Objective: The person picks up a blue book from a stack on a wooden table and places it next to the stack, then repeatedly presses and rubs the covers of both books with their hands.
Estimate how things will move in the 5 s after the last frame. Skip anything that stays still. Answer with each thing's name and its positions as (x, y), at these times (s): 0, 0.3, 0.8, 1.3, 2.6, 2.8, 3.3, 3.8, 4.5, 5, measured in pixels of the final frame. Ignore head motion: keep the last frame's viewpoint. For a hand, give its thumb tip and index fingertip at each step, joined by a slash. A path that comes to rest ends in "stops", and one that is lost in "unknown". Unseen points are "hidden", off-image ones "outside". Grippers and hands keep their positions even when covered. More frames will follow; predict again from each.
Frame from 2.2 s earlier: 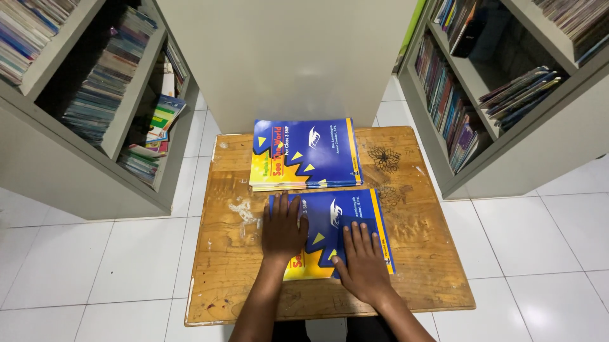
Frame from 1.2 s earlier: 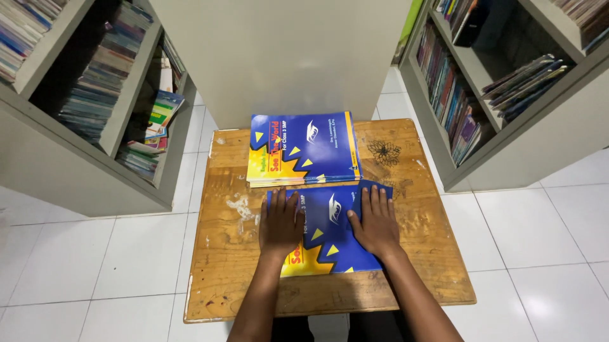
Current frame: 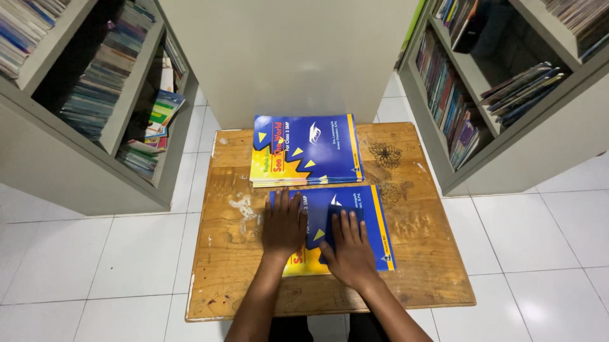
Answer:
dark blue cleaning cloth: (347, 227) (351, 207) (373, 208) (362, 234) (372, 203) (373, 214) (371, 234) (348, 230) (353, 201) (368, 199)
right hand: (320, 242)/(335, 215) (324, 216)/(339, 194) (349, 220)/(362, 199) (338, 255)/(350, 225) (347, 217)/(360, 195) (348, 227)/(362, 204) (349, 248)/(361, 222) (328, 247)/(338, 220) (333, 210)/(343, 189) (347, 207)/(358, 188)

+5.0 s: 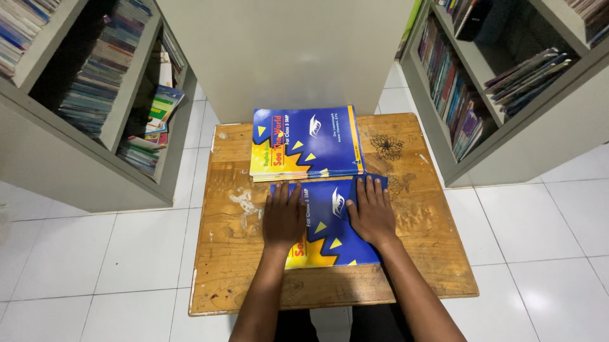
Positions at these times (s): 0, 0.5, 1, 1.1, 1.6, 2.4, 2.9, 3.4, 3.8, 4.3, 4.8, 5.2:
dark blue cleaning cloth: (369, 192) (375, 207) (372, 222) (372, 223) (350, 221) (368, 192) (375, 200) (374, 216) (363, 229) (345, 206) (365, 191) (374, 202)
right hand: (347, 200)/(358, 181) (353, 221)/(364, 199) (350, 237)/(363, 211) (349, 238)/(362, 212) (327, 236)/(338, 211) (345, 200)/(358, 181) (351, 211)/(365, 191) (351, 228)/(364, 207) (338, 244)/(350, 218) (324, 219)/(335, 194) (342, 200)/(355, 181) (350, 214)/(363, 192)

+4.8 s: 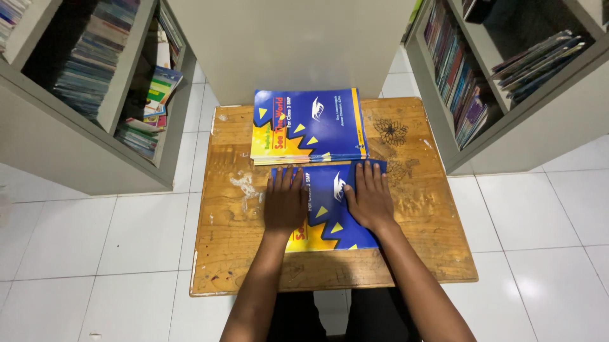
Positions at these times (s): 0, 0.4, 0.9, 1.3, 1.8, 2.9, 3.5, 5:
dark blue cleaning cloth: (368, 177) (377, 188) (376, 207) (360, 215) (346, 199) (375, 187) (369, 214) (368, 182)
right hand: (345, 186)/(358, 167) (353, 200)/(366, 178) (350, 222)/(366, 199) (335, 232)/(350, 207) (323, 213)/(334, 188) (349, 199)/(364, 178) (341, 233)/(357, 205) (342, 194)/(356, 174)

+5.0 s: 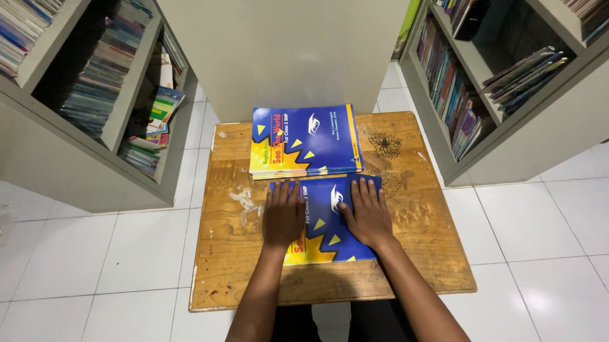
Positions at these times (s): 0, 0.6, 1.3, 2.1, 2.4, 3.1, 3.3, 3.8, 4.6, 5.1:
dark blue cleaning cloth: (364, 192) (368, 196) (368, 202) (370, 222) (366, 230) (341, 214) (341, 205) (358, 189) (371, 206) (356, 225)
right hand: (340, 204)/(352, 184) (343, 208)/(356, 188) (342, 216)/(356, 194) (346, 237)/(360, 211) (340, 245)/(355, 216) (322, 228)/(329, 205) (321, 216)/(329, 191) (336, 199)/(347, 178) (348, 220)/(361, 198) (336, 238)/(347, 212)

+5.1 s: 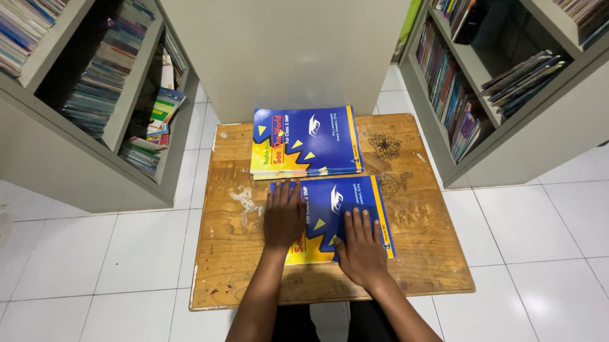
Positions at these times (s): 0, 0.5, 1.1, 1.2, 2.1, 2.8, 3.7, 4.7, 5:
dark blue cleaning cloth: (357, 225) (339, 212) (356, 191) (363, 190) (374, 216) (340, 222) (367, 191) (363, 229) (346, 225)
right hand: (337, 238)/(348, 213) (319, 227)/(328, 204) (335, 200)/(347, 180) (341, 198)/(353, 179) (350, 229)/(365, 209) (322, 238)/(329, 213) (348, 199)/(358, 179) (343, 242)/(353, 216) (329, 243)/(335, 216)

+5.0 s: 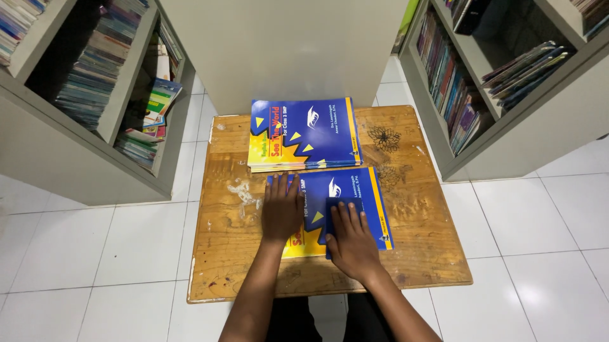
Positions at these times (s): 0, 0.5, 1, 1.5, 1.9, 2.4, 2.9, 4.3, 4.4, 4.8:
dark blue cleaning cloth: (344, 218) (342, 192) (364, 181) (375, 200) (363, 220) (333, 213) (341, 191) (364, 221) (357, 225) (334, 209)
right hand: (328, 235)/(334, 208) (324, 207)/(329, 181) (345, 191)/(354, 169) (355, 212)/(364, 190) (343, 234)/(352, 210) (315, 231)/(322, 204) (324, 203)/(330, 178) (344, 234)/(354, 209) (337, 237)/(346, 211) (316, 227)/(324, 200)

